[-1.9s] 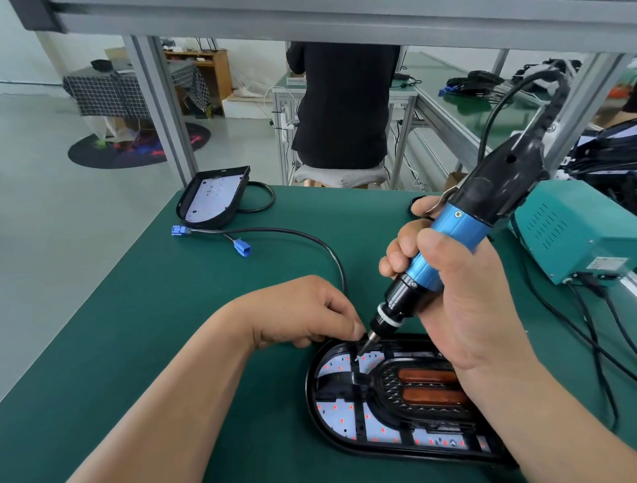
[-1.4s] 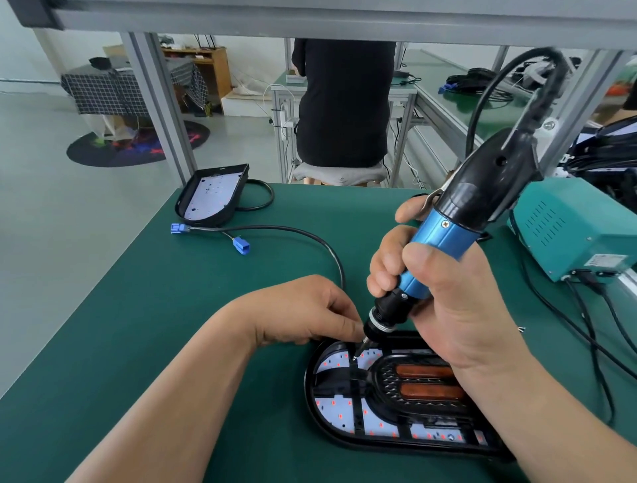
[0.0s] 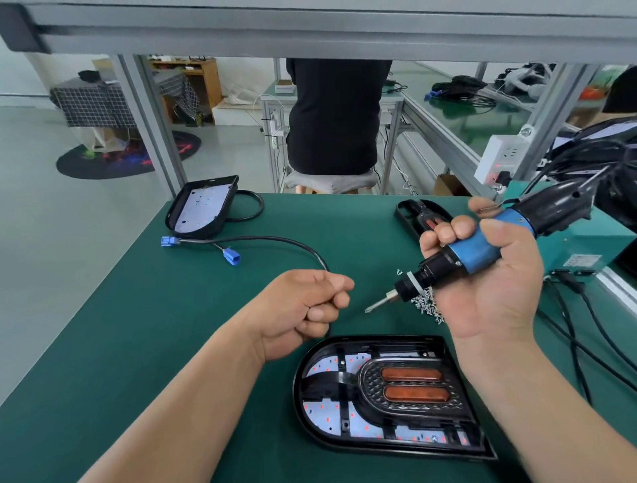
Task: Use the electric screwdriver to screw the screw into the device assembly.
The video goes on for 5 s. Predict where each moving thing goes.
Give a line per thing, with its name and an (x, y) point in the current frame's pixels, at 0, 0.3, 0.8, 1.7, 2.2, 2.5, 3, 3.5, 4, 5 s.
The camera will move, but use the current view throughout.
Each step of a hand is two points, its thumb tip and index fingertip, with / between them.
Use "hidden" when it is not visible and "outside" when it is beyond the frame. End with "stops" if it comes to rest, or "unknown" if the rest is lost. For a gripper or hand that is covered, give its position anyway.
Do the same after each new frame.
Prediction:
blue and black electric screwdriver: (488, 242) (490, 243) (496, 240) (495, 240) (484, 238) (485, 242) (484, 249) (444, 268) (430, 278) (427, 293)
assembled black lamp with orange strips and cable: (390, 395) (390, 395) (390, 395) (390, 395) (390, 395) (390, 395) (388, 396) (382, 405) (381, 409) (382, 411)
small silver screw: hidden hidden hidden (365, 300) (362, 302) (361, 301) (360, 376) (342, 417) (335, 425) (332, 434)
left hand: (340, 285)/(350, 291) (344, 278)/(358, 290) (355, 285)/(355, 297) (358, 308)/(369, 302) (356, 313)/(365, 303) (353, 307)/(368, 299) (363, 338)/(358, 340) (365, 338)/(350, 348) (364, 336)/(348, 347) (358, 340)/(341, 343)
right hand: (471, 227)/(469, 208) (472, 227)/(472, 210) (480, 223)/(482, 205) (479, 219)/(481, 204) (465, 218)/(472, 206) (467, 219)/(470, 209) (460, 233)/(447, 213) (413, 271)/(395, 241) (394, 287)/(377, 254) (394, 312)/(367, 265)

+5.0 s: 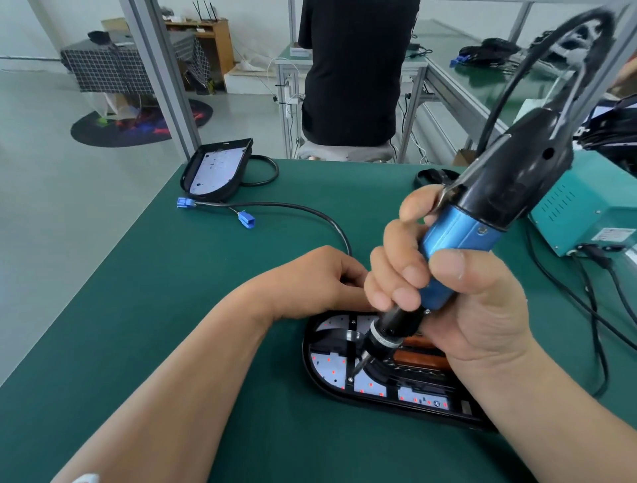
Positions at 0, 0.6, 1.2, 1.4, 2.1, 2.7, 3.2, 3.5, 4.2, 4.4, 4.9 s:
blue and black electric screwdriver: (458, 244) (524, 214) (512, 217) (515, 217) (534, 208) (530, 208) (525, 206) (518, 208) (514, 206) (525, 208) (608, 218)
assembled black lamp with orange strips and cable: (395, 369) (402, 358) stops
small silver screw: hidden hidden (353, 243) (360, 247) (383, 263) (382, 264) (380, 263) (379, 255) (377, 250) (379, 252) (445, 317)
left hand: (373, 302)/(356, 305) (350, 259)/(368, 259) (353, 245)/(371, 246) (358, 246)/(371, 250) (375, 270)/(377, 267) (377, 267)/(376, 272) (374, 267)/(373, 273) (374, 260)/(371, 268) (371, 252)/(374, 260) (368, 241)/(375, 260) (393, 299)/(381, 304)
right hand: (422, 262)/(393, 217) (506, 192)/(507, 178) (490, 197)/(493, 180) (491, 195)/(496, 179) (522, 177)/(527, 170) (517, 177)/(523, 172) (528, 168)/(516, 178) (516, 177)/(509, 188) (501, 180)/(501, 182) (510, 180)/(507, 186) (586, 184)/(566, 179)

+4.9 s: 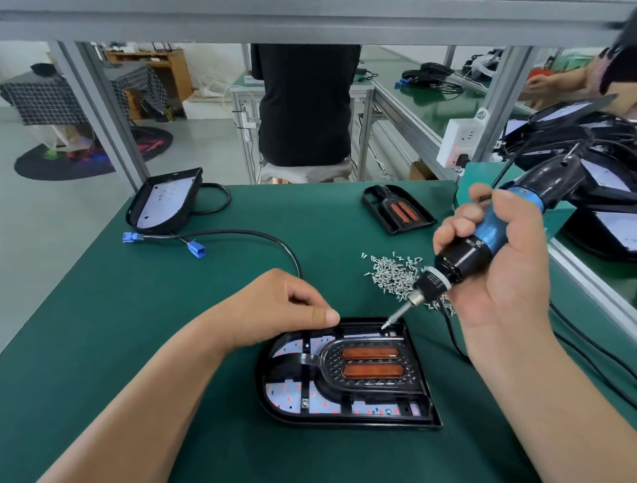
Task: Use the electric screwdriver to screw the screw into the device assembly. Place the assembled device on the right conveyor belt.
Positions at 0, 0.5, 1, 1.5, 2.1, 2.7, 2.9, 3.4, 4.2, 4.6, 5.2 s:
blue and black electric screwdriver: (504, 224) (520, 251) (522, 253) (520, 263) (510, 267) (529, 241) (551, 232) (516, 256) (500, 268) (503, 274) (503, 274)
assembled black lamp with orange strips and cable: (345, 373) (345, 362) (345, 359) (348, 361) (348, 361) (344, 360) (341, 358) (337, 358) (338, 358) (334, 360) (315, 357)
small silver screw: (384, 327) (406, 385) (410, 387) (414, 391) (413, 399) hidden hidden hidden hidden hidden hidden
left hand: (335, 315)/(329, 320) (334, 315)/(321, 320) (333, 311)/(322, 317) (338, 316)/(323, 320) (340, 314)/(326, 319) (334, 315)/(320, 319) (332, 313)/(318, 320) (334, 312)/(317, 320) (314, 273)/(292, 290) (294, 292)/(283, 295) (330, 311)/(292, 316)
right hand: (482, 196)/(470, 193) (497, 234)/(480, 219) (493, 242)/(478, 221) (487, 265)/(459, 231) (468, 271)/(449, 250) (540, 202)/(489, 208) (553, 206)/(527, 212) (499, 263)/(511, 266) (487, 257)/(506, 249) (373, 324)/(366, 301) (355, 308)/(346, 264)

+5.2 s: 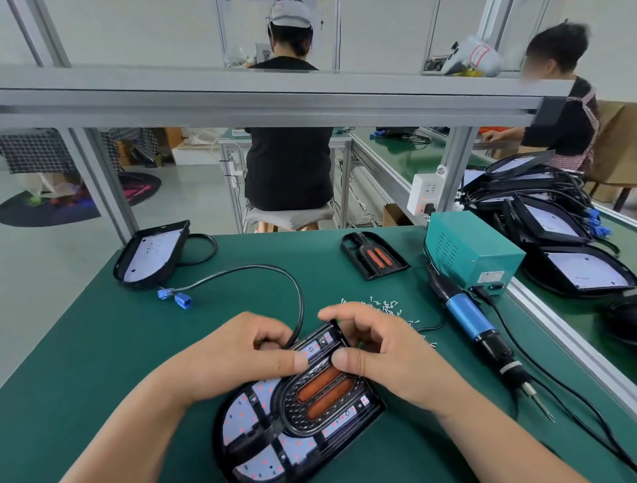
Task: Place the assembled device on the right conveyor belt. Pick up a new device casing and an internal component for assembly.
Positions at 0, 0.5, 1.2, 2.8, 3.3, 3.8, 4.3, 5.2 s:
assembled black lamp with orange strips and cable: (297, 408) (325, 456) (309, 326) outside outside outside outside hidden
left hand: (308, 362)/(273, 367) (343, 427)/(302, 413) (284, 292)/(294, 310) (287, 307)/(305, 323) unknown
right hand: (332, 357)/(323, 315) (305, 336)/(293, 287) (364, 282)/(307, 295) outside outside outside (457, 285)/(452, 281) (200, 260)/(191, 241)

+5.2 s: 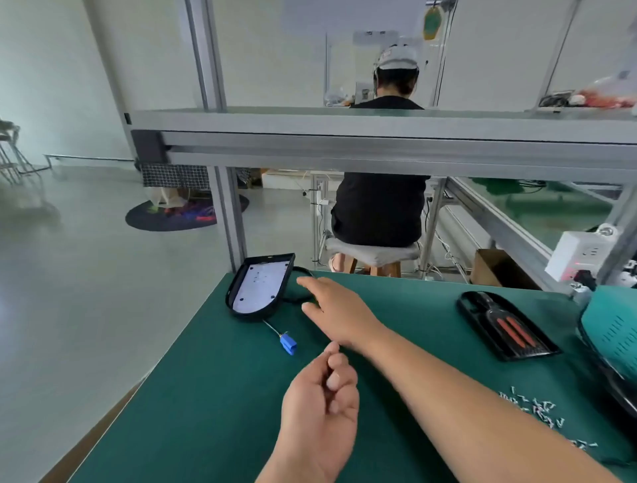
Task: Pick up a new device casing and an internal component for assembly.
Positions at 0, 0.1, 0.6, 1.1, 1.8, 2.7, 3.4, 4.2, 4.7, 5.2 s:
black casing with white LED board and cable: (260, 286) (260, 286) (283, 301) (350, 413) outside outside outside outside outside outside
black insert with two orange strips: (508, 325) (508, 325) (508, 325) (508, 325) (499, 321) (470, 344) outside outside outside outside
left hand: (336, 358)/(339, 346) (333, 354)/(340, 346) (312, 336)/(330, 346) (299, 321)/(291, 350) (401, 422)/(389, 424) (387, 408)/(372, 444) (411, 448)/(347, 444) (428, 477)/(410, 470) (441, 474)/(422, 479) (440, 470)/(426, 475)
right hand: (307, 301)/(299, 278) (297, 294)/(285, 268) (309, 325)/(302, 310) (374, 470)/(362, 432) (511, 351)/(516, 336) (498, 397)/(486, 348) outside/(441, 477) outside outside/(551, 432) outside

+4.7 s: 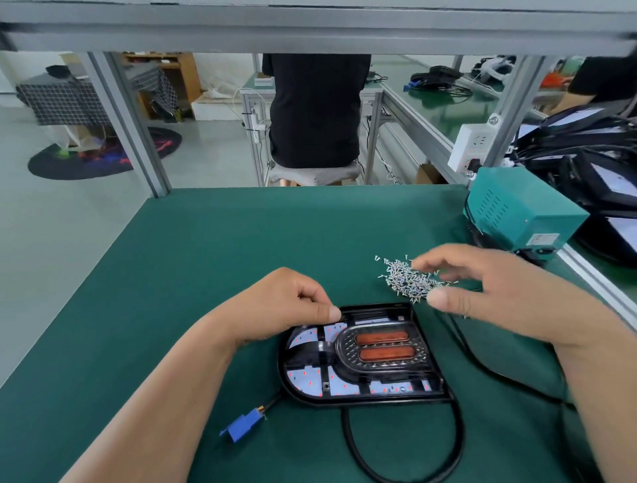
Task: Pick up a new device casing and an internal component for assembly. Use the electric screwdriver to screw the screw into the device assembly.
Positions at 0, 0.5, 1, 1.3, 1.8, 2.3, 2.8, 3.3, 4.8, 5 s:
blue and black electric screwdriver: (516, 277) (516, 278) (512, 275) (504, 266) (502, 238) (509, 207) (474, 209) (473, 215) (461, 228) (460, 227)
left hand: (338, 313)/(325, 320) (339, 312)/(328, 317) (348, 306)/(338, 312) (323, 267)/(321, 291) (300, 267)/(307, 256) (324, 259)/(335, 265) (329, 264)/(342, 270) (335, 271)/(348, 272) (341, 283)/(352, 279) (341, 284)/(351, 278)
right hand: (428, 301)/(410, 264) (495, 302)/(522, 268) (515, 300)/(541, 301) (504, 292)/(531, 295) (491, 262)/(476, 255) (510, 171)/(478, 203) (483, 171)/(457, 191) (479, 193)/(464, 196) (462, 195)/(458, 200) (461, 194)/(457, 199)

